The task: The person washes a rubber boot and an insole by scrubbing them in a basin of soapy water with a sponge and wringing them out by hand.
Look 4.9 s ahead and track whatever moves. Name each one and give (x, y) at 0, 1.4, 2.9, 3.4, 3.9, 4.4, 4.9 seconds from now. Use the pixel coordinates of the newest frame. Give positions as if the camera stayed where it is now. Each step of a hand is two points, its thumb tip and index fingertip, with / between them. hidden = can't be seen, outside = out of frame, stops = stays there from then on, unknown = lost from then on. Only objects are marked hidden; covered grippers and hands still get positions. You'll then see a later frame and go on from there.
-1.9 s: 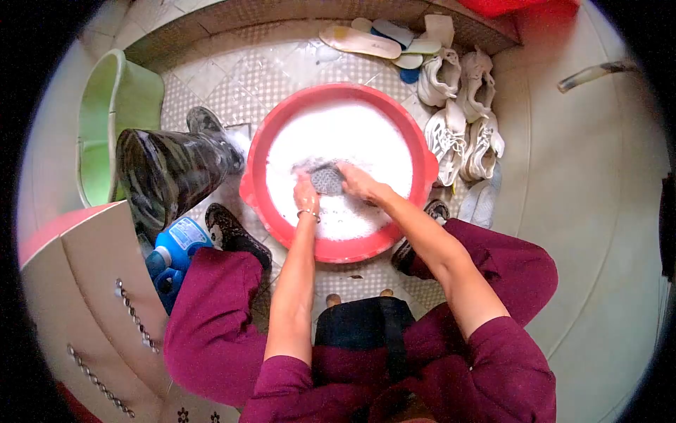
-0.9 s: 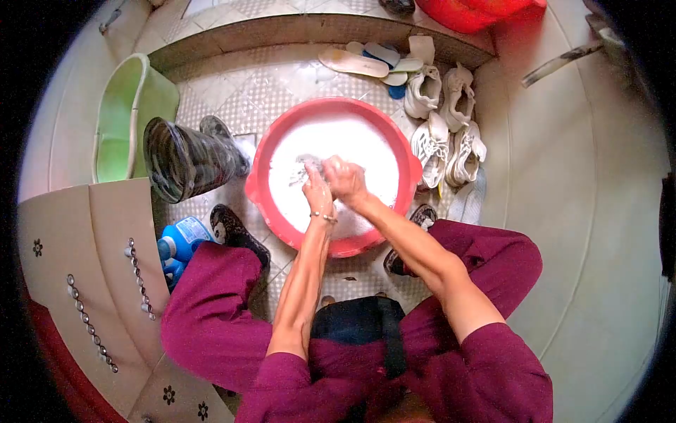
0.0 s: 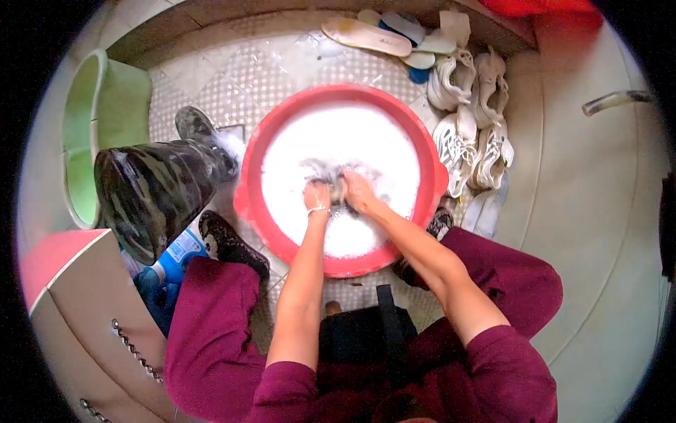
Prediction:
grey patterned insole: (336, 190) (340, 213) (331, 327) (358, 204) (350, 232) (374, 258) (445, 197)
left hand: (318, 181)/(316, 185) (295, 246)/(320, 222) (310, 306)/(359, 292) (287, 263)/(307, 223) (359, 270)/(354, 242) (348, 298)/(354, 284) (396, 246)/(382, 219)
right hand: (340, 181)/(340, 177) (403, 244)/(402, 239) (330, 361)/(333, 330) (355, 229)/(356, 231) (360, 295)/(343, 269) (465, 348)/(428, 291) (537, 262)/(537, 244)

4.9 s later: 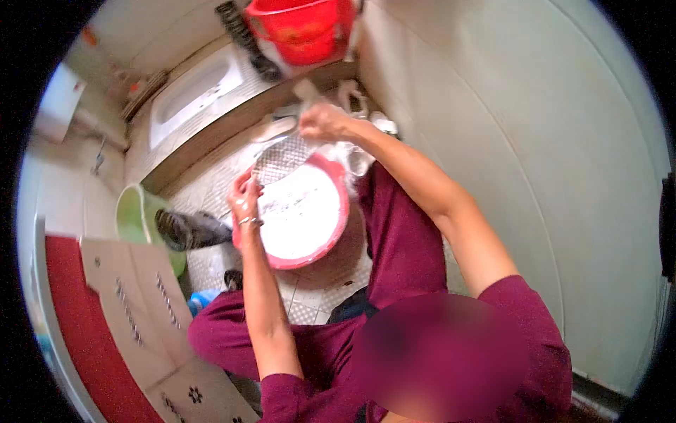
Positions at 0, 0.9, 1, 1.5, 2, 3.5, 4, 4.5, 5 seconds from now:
grey patterned insole: (281, 158) (356, 164) (363, 165) (392, 169) stops
white insole: hidden hidden hidden hidden (283, 220) (294, 268) (301, 272) (306, 272) (307, 267)
yellow scrub brush: hidden hidden hidden hidden hidden (285, 235) (289, 251) (290, 252) (304, 252)
left hand: (253, 176)/(249, 173) (273, 242)/(269, 240) (282, 243)/(269, 239) (309, 240)/(294, 229) (282, 233)/(274, 233) (292, 266)/(298, 261) (299, 268)/(304, 266) (301, 263)/(306, 267) (308, 265)/(317, 267)
right hand: (304, 136)/(306, 132) (424, 185)/(426, 180) (412, 150)/(412, 148) (317, 214)/(299, 206) (301, 212)/(293, 208) (291, 243)/(280, 228) (288, 256)/(290, 247) (291, 250)/(295, 248) (302, 257)/(302, 252)

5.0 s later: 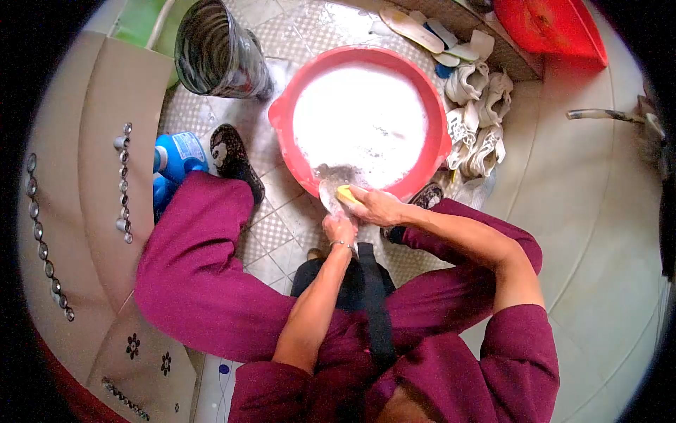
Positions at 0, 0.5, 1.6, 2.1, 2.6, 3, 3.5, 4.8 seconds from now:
white insole: (335, 209) (335, 215) (334, 218) (332, 221) (334, 223) (333, 224) (339, 223) (360, 225)
yellow scrub brush: (350, 197) (334, 179) (346, 200) (331, 179) (336, 181) (334, 183) (338, 179) (344, 184)
left hand: (339, 209)/(347, 219) (338, 208)/(342, 216) (333, 206)/(337, 212) (337, 207)/(342, 212) (331, 209)/(331, 213) (331, 210)/(330, 211) (332, 208)/(334, 209) (346, 205)/(345, 213)
right hand: (347, 203)/(344, 191) (337, 189)/(340, 173) (346, 208)/(344, 192) (335, 189)/(340, 177) (337, 193)/(340, 178) (337, 190)/(338, 177) (339, 187)/(342, 177) (348, 190)/(352, 179)

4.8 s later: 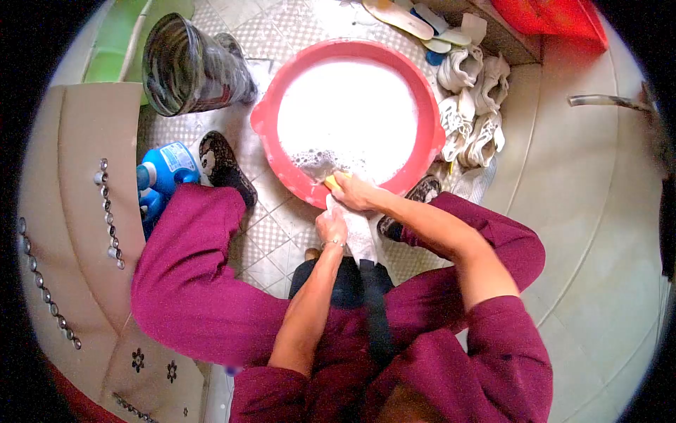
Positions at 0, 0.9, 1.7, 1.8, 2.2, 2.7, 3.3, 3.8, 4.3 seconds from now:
white insole: (353, 225) (353, 225) (334, 173) (312, 166) (314, 180) (304, 196) (310, 196) stops
yellow scrub brush: (334, 184) (335, 184) (359, 116) (354, 127) (313, 201) (325, 199) (323, 184) (337, 206) (321, 177)
left hand: (337, 205)/(337, 213) (335, 204)/(335, 212) (313, 183)/(315, 179) (302, 176)/(299, 170) (297, 198)/(291, 204) (307, 207)/(306, 209) (317, 207)/(311, 206) (318, 211)/(312, 206) (323, 211)/(320, 206)
right hand: (338, 191)/(342, 179) (337, 194)/(338, 180) (359, 126)/(365, 107) (354, 135)/(355, 118) (319, 215)/(320, 186) (328, 207)/(330, 187) (325, 193)/(330, 176) (342, 215)/(342, 195) (323, 183)/(329, 169)

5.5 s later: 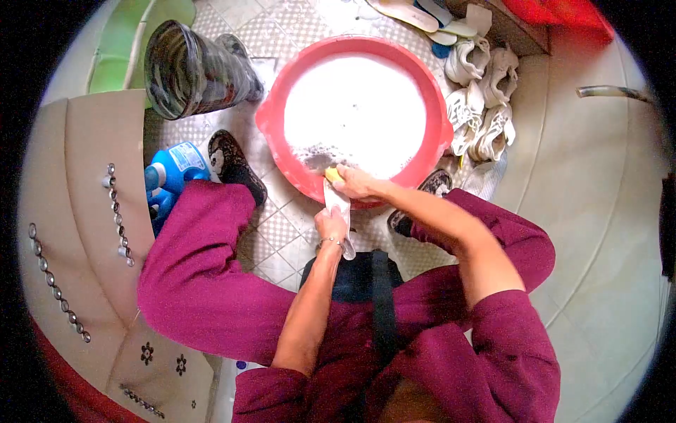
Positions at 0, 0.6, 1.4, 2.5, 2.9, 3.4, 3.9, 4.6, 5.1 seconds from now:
white insole: (339, 215) (348, 224) (349, 223) (350, 224) (347, 225) (342, 215) (354, 187) (349, 158) (359, 162)
yellow scrub brush: (335, 177) (340, 187) (333, 181) (339, 185) (341, 182) (350, 175) (393, 150) stops
left hand: (335, 204)/(338, 208) (344, 212)/(345, 213) (338, 204)/(338, 211) (337, 204)/(339, 209) (338, 206)/(338, 212) (333, 206)/(336, 211) (349, 170)/(352, 165) (337, 133)/(334, 137) (346, 142)/(349, 146)
right hand: (333, 181)/(336, 172) (337, 193)/(343, 181) (333, 186)/(340, 172) (341, 191)/(345, 175) (340, 187)/(343, 172) (354, 182)/(350, 168) (350, 142)/(348, 140) (346, 124)/(344, 132) (367, 141)/(363, 153)

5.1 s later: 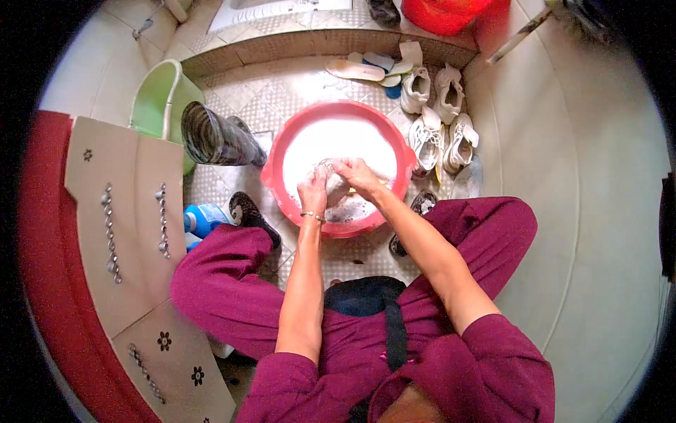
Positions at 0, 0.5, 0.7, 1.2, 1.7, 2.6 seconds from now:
white insole: (333, 182) (327, 198) (335, 192) (325, 197) (328, 196) (343, 181)
left hand: (320, 169)/(325, 174) (313, 184)/(326, 195) (324, 186)/(336, 192) (323, 179)/(332, 188) (325, 180)/(334, 190) (334, 172)/(343, 186)
right hand: (333, 164)/(333, 174) (328, 195)/(331, 192) (330, 189)/(328, 179) (321, 192)/(318, 186) (322, 193)/(322, 190) (340, 174)/(342, 171)

